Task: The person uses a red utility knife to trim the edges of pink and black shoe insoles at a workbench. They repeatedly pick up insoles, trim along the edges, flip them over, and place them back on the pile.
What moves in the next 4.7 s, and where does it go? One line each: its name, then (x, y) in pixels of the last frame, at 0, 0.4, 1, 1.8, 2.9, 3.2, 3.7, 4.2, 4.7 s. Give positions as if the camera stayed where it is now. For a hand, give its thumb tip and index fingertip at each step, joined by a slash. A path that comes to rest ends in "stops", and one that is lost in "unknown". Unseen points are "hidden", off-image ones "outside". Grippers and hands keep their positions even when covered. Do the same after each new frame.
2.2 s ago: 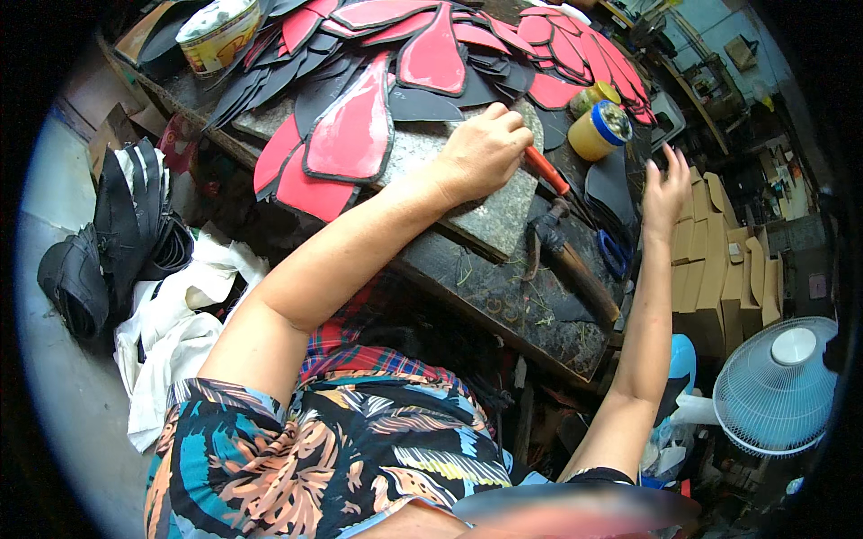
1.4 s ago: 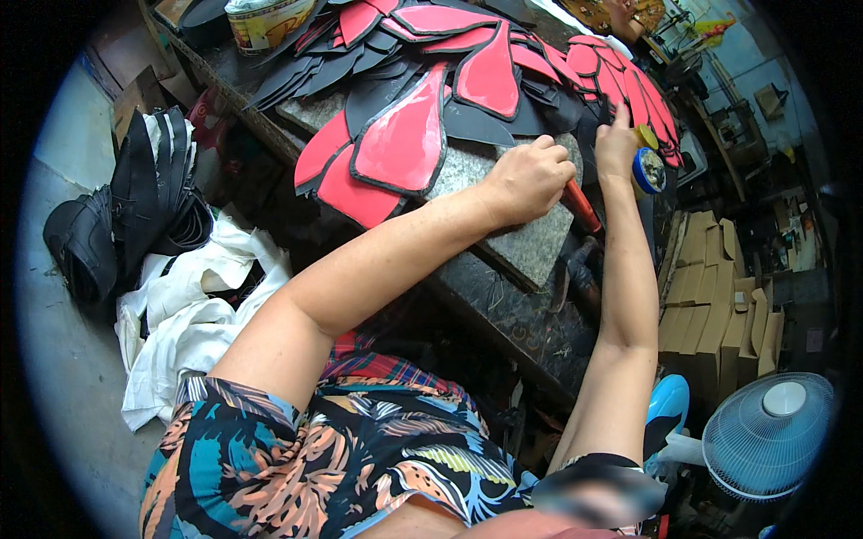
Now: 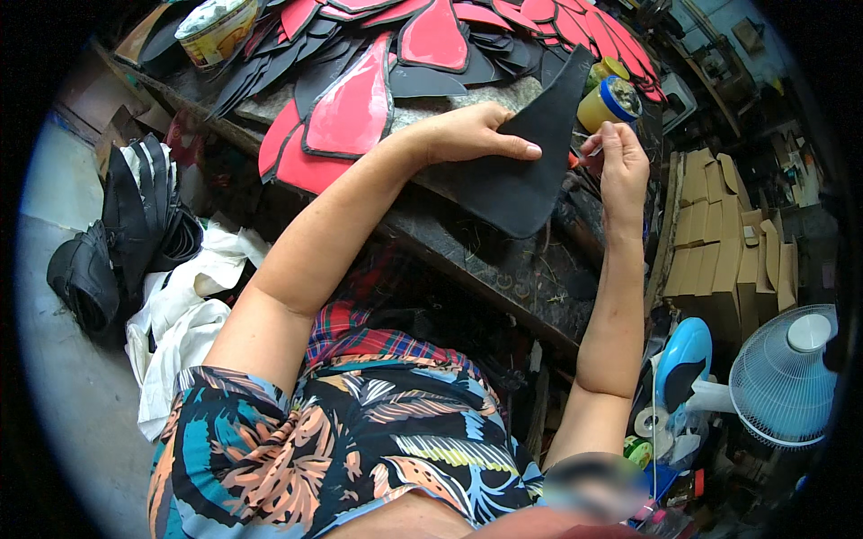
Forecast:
teardrop insole piece, pink with black back: (519, 172) (524, 145) (622, 168) hidden hidden hidden hidden hidden hidden
left hand: (541, 156)/(523, 158) (539, 124)/(533, 131) (528, 105)/(514, 116) (540, 142)/(526, 131) (543, 131)/(533, 115) (547, 141)/(537, 123) (539, 134)/(537, 119) (539, 130)/(536, 118) (535, 126)/(532, 116)
right hand: (606, 121)/(593, 140) (591, 127)/(587, 120) (646, 175)/(655, 171) (564, 122)/(551, 99) (558, 63)/(569, 53) (565, 60)/(575, 60) (567, 59)/(575, 58) (563, 50)/(566, 51) (582, 43)/(589, 38)

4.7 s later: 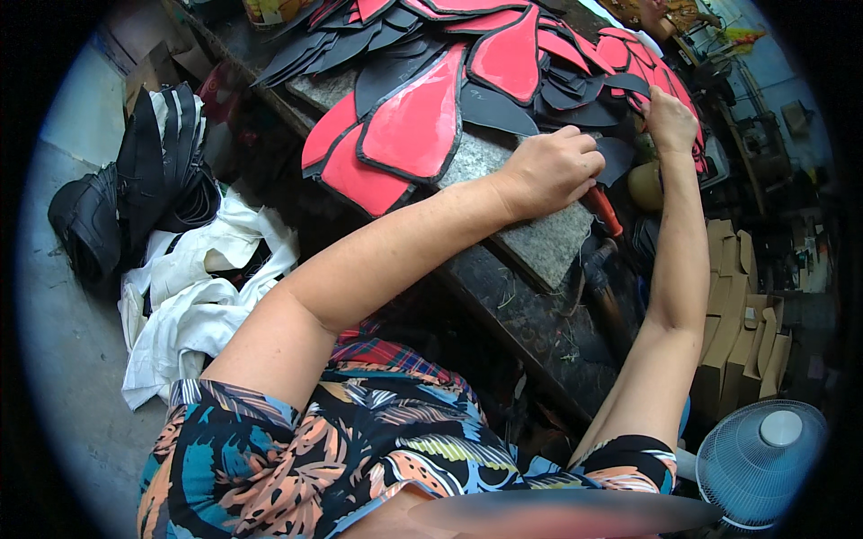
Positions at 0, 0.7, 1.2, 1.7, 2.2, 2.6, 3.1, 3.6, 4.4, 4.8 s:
black oval insole piece: (627, 85) (589, 192) (518, 247) (485, 242) (559, 237) (500, 221) (495, 241) (501, 265) stops
black oval insole piece: (614, 158) (617, 156) (493, 175) (471, 219) stops
pink teardrop insole with black edge: (415, 121) (415, 121) (415, 121) (415, 121) (415, 121) (415, 121) (423, 114) (501, 157) (543, 209) (642, 251)
pink teardrop insole with black edge: (361, 179) (361, 179) (361, 179) (361, 179) (361, 179) (361, 179) (330, 167) (375, 196) (467, 258) (437, 257)
left hand: (590, 183)/(590, 173) (578, 165)/(586, 152) (478, 242)/(489, 218) (471, 193)/(473, 175) (513, 242)/(500, 166) (487, 193)/(492, 126) (453, 162)/(432, 91) (476, 190)/(485, 153) (478, 191)/(488, 158) (428, 189)/(447, 147)
right hand: (647, 101)/(655, 98) (602, 213)/(607, 207) (538, 241)/(543, 243) (543, 225)/(546, 213) (557, 221)/(554, 196) (555, 207)/(564, 190) (525, 221)/(530, 191) (591, 220)/(560, 171) (576, 216)/(577, 176) (679, 268)/(691, 191)

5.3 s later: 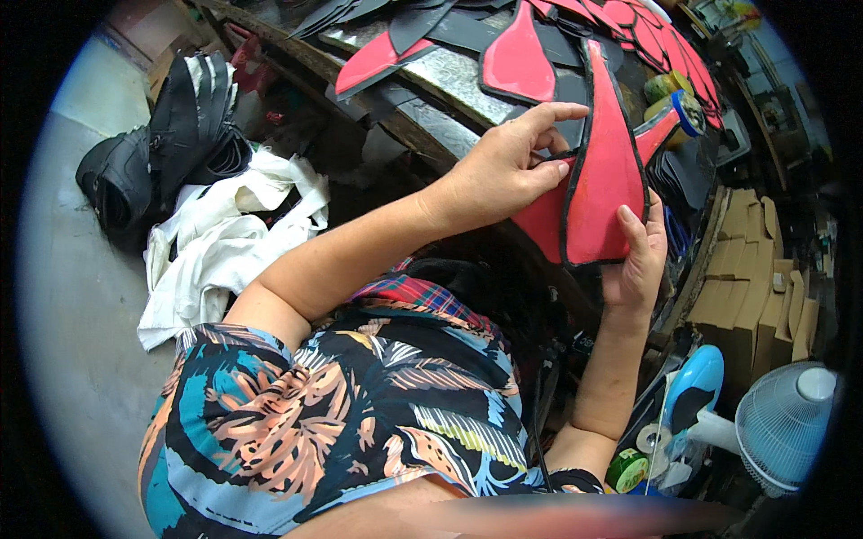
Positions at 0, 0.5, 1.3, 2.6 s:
pink teardrop insole with black edge: (604, 175) (635, 197) (644, 186) hidden
pink teardrop insole with black edge: (547, 213) (560, 241) (564, 248) hidden
left hand: (564, 167)/(583, 112) (578, 173)/(596, 157) (590, 208)/(582, 165) (499, 116)/(517, 86)
right hand: (627, 205)/(632, 179) (646, 224)/(654, 204) (649, 214)/(663, 195) (715, 177)/(718, 183)

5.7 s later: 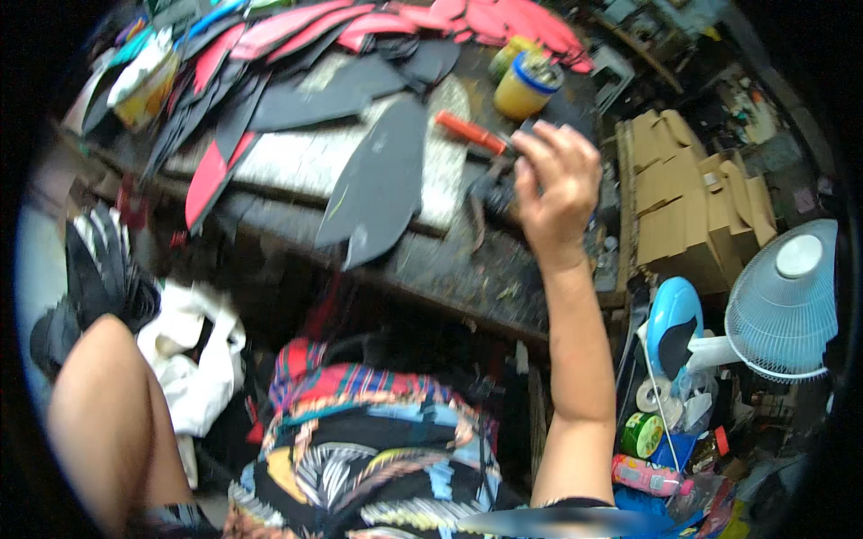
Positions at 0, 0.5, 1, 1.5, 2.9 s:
right hand: (523, 162)/(521, 136) (530, 152)/(525, 131) (533, 153)/(527, 133) (531, 154)/(525, 136) (287, 52)/(260, 13)

